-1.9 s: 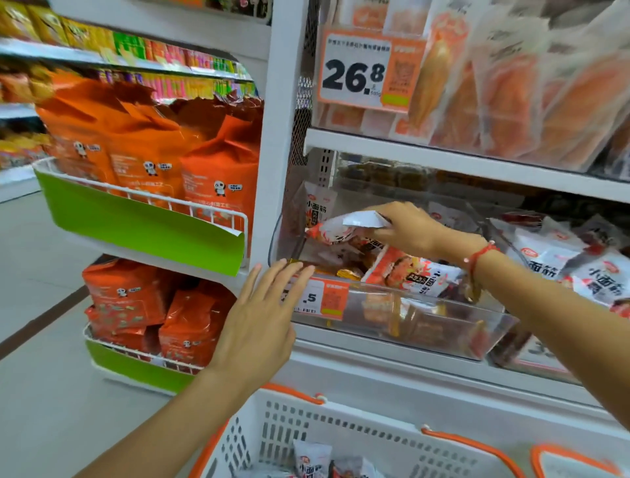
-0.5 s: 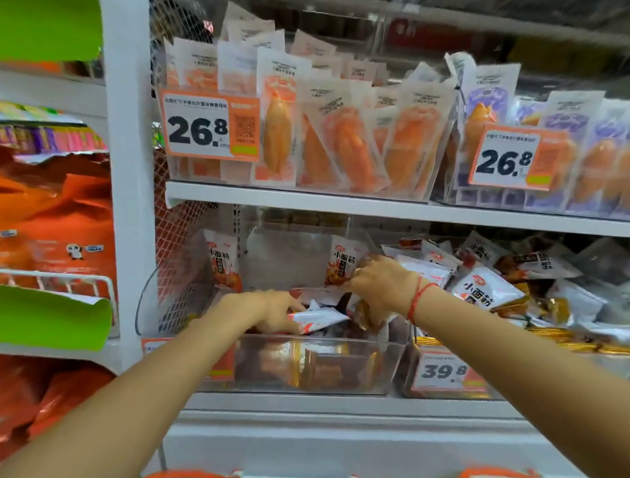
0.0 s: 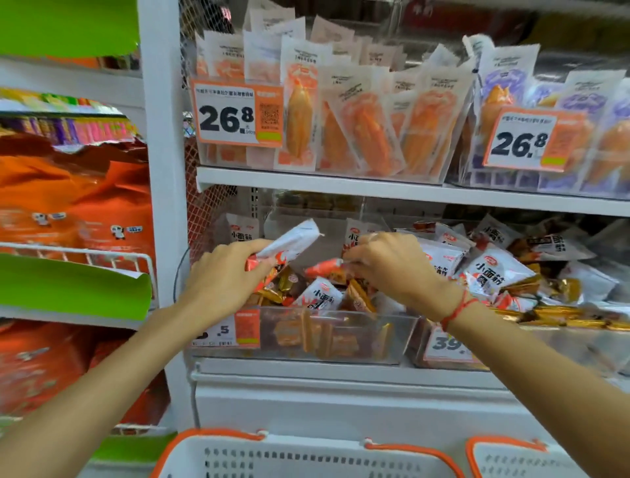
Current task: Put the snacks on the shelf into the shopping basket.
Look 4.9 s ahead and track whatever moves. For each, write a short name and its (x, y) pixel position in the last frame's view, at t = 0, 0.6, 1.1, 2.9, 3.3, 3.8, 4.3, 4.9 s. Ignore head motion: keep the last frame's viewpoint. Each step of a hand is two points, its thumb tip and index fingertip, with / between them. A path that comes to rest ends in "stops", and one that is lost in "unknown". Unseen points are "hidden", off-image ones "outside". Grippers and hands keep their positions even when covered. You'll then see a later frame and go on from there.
white and orange snack packet: (285, 245) (264, 452) hidden hidden hidden hidden hidden hidden
white and orange snack packet: (330, 267) outside hidden hidden hidden hidden hidden hidden
handful of orange and gold snack packets: hidden (322, 304) (322, 304) (334, 311) (310, 258) outside hidden hidden
handful of white and gold snack packets: hidden hidden hidden (285, 282) (285, 282) (285, 282) (279, 281) (288, 309)
left hand: (276, 254)/(286, 242) (259, 400)/(285, 382) (224, 351)/(237, 297) (211, 355)/(233, 296) (243, 334)/(248, 302) (246, 295)/(250, 291) (228, 332)/(240, 298) (221, 337)/(238, 300)
right hand: (344, 262)/(346, 260) (355, 405)/(352, 403) (261, 306)/(258, 275) (350, 306)/(348, 297) (322, 276)/(322, 259) (321, 331)/(305, 319) (275, 296)/(281, 289) (291, 343)/(296, 300)

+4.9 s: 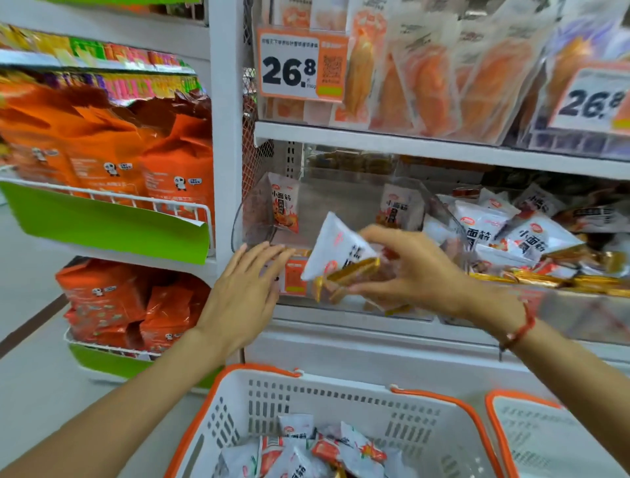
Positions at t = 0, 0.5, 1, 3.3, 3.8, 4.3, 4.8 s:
handful of white and gold snack packets: (340, 260) (369, 430) hidden hidden hidden hidden hidden
handful of white and gold snack packets: (438, 235) (438, 235) (427, 250) hidden hidden hidden hidden
bunch of gold-edged brown snack packets: hidden hidden (304, 250) (293, 253) (295, 234) (342, 248) outside
left hand: (273, 284)/(285, 253) (353, 232)/(366, 220) (420, 277)/(422, 252) (272, 279)/(272, 253) (278, 282)/(279, 249) (269, 291)/(275, 256) (267, 284)/(274, 247)
right hand: (346, 288)/(348, 252) (450, 234)/(443, 208) (464, 238)/(445, 216) (314, 273)/(307, 256) (300, 255)/(293, 230) (353, 275)/(344, 206) (349, 432)/(321, 363)

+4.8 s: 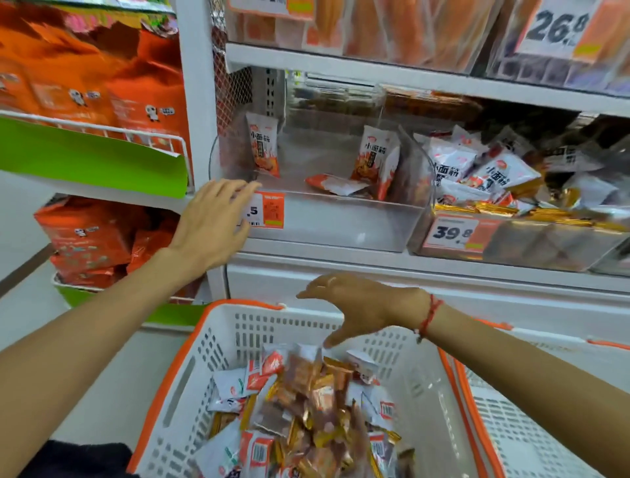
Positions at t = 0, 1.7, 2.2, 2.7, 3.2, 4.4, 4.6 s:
white and orange snack packet: (263, 144) (288, 280) hidden hidden hidden hidden hidden
white and orange snack packet: (337, 184) (374, 307) hidden hidden hidden hidden hidden
pair of white and orange snack packets: (377, 158) (377, 158) (370, 170) (364, 180) (412, 179) (354, 390) (354, 390)
gold-edged brown snack packet: hidden (352, 209) (352, 209) (352, 209) (322, 224) (300, 389) (300, 389)
left hand: (247, 217)/(252, 182) (317, 213)/(312, 198) unknown
right hand: (323, 342)/(299, 289) (389, 236)/(368, 224) unknown

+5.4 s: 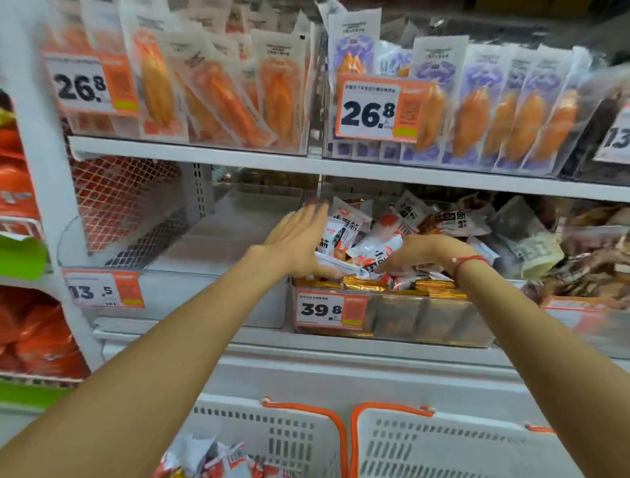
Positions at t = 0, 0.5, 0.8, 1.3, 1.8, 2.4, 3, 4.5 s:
white and orange snack packet: (333, 235) (327, 251) (345, 263) (434, 428) outside stops
white and orange snack packet: (379, 248) (386, 258) (444, 276) (509, 437) outside hidden hidden hidden
white and orange snack packet: hidden (353, 235) (353, 235) (353, 235) (353, 235) (357, 250) (410, 248) hidden
handful of white and gold snack packets: hidden hidden hidden (399, 264) (399, 264) (390, 259) (448, 309) hidden
bunch of white and orange snack packets: hidden hidden hidden hidden (324, 221) (324, 221) hidden (326, 250)
left hand: (345, 276)/(325, 199) (323, 272)/(325, 253) (314, 254)/(324, 245) (419, 383)/(407, 378) (388, 318)/(389, 302) (362, 266)/(343, 241) (431, 276)/(404, 231) (322, 268)/(296, 234)
right hand: (373, 267)/(391, 261) (399, 254)/(408, 233) (436, 272)/(460, 247) (490, 416)/(496, 389) (457, 325)/(447, 303) (406, 277)/(395, 253) (486, 313)/(468, 268) (319, 239)/(330, 214)

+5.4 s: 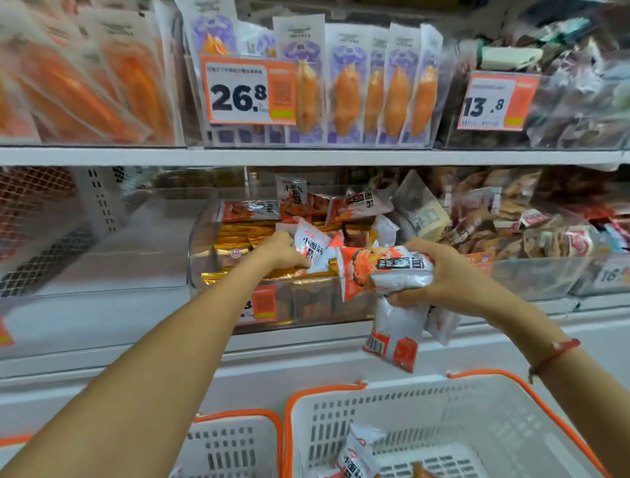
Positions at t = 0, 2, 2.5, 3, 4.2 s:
white and orange snack packet: (313, 244) hidden outside outside hidden
stack of gold-edged brown snack packets: (251, 241) (264, 245) (301, 260) outside hidden
stack of gold-edged brown snack packets: (231, 248) (231, 248) (231, 248) (231, 248) (243, 236)
right hand: (389, 301)/(391, 266) (264, 264)/(259, 230) (309, 289)/(302, 230) (372, 435)/(360, 400) (239, 259)/(232, 215)

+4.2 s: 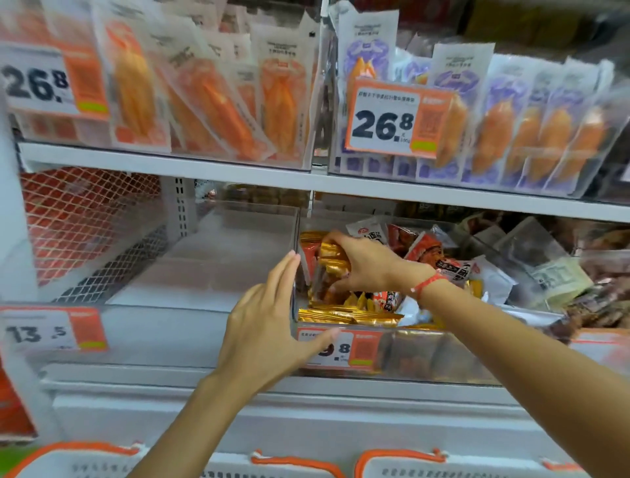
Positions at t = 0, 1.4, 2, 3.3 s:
white and orange snack packet: (389, 300) (396, 289) (421, 254) hidden
handful of white and gold snack packets: hidden (446, 291) (497, 250) hidden
left hand: (343, 331)/(297, 248) (411, 313)/(378, 258) (421, 254)/(416, 223) (342, 296)/(331, 272)
right hand: (327, 290)/(322, 241) (441, 315)/(440, 278) (490, 275)/(491, 243) (421, 267)/(409, 249)

